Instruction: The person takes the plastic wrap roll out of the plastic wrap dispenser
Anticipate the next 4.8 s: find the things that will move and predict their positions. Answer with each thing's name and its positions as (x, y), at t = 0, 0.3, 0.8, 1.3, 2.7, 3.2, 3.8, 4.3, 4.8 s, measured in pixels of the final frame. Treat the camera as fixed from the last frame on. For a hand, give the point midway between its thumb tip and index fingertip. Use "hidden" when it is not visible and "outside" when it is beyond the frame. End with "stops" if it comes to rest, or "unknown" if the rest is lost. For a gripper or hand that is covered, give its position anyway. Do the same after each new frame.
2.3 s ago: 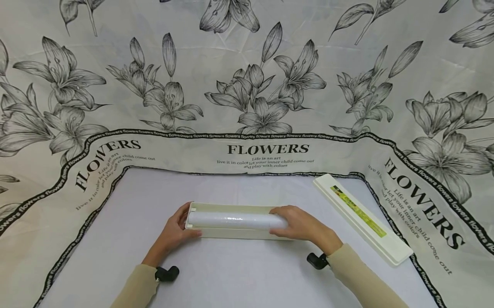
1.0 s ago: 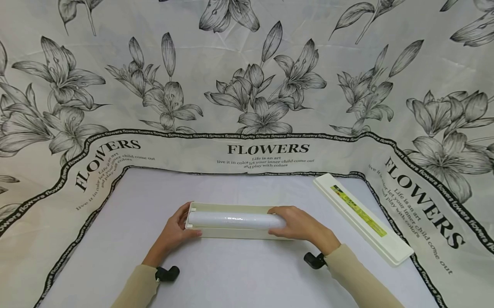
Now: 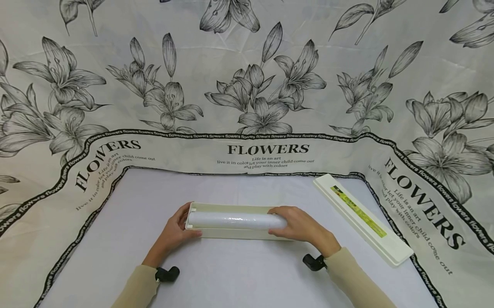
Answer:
white plastic wrap roll: (239, 221) (240, 220) (245, 221) (249, 220) (263, 211) (270, 208) (276, 208) (282, 208) (284, 209)
right hand: (276, 223) (277, 223) (282, 223) (285, 223) (300, 220) (304, 220) (310, 221) (314, 222) (316, 222)

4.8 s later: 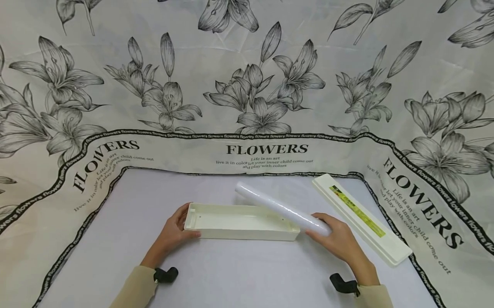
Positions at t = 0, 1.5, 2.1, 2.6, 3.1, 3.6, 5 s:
white plastic wrap roll: (283, 209) (289, 206) (293, 207) (294, 205) (296, 205) stops
right hand: (315, 222) (322, 221) (324, 222) (326, 222) (327, 221) stops

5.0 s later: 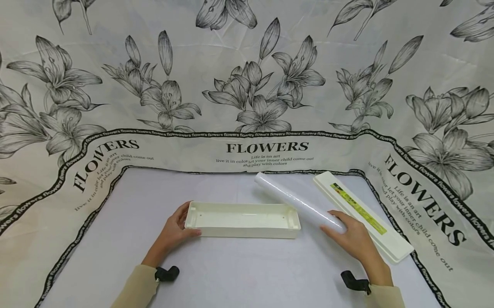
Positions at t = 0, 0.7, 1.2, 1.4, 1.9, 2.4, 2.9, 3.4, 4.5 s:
white plastic wrap roll: (300, 203) (302, 202) (304, 203) (306, 203) (310, 206) (314, 209) (319, 210) (323, 213) (329, 216)
right hand: (331, 219) (332, 220) (333, 221) (335, 221) (339, 223) (343, 227) (346, 230) (351, 235) (356, 238)

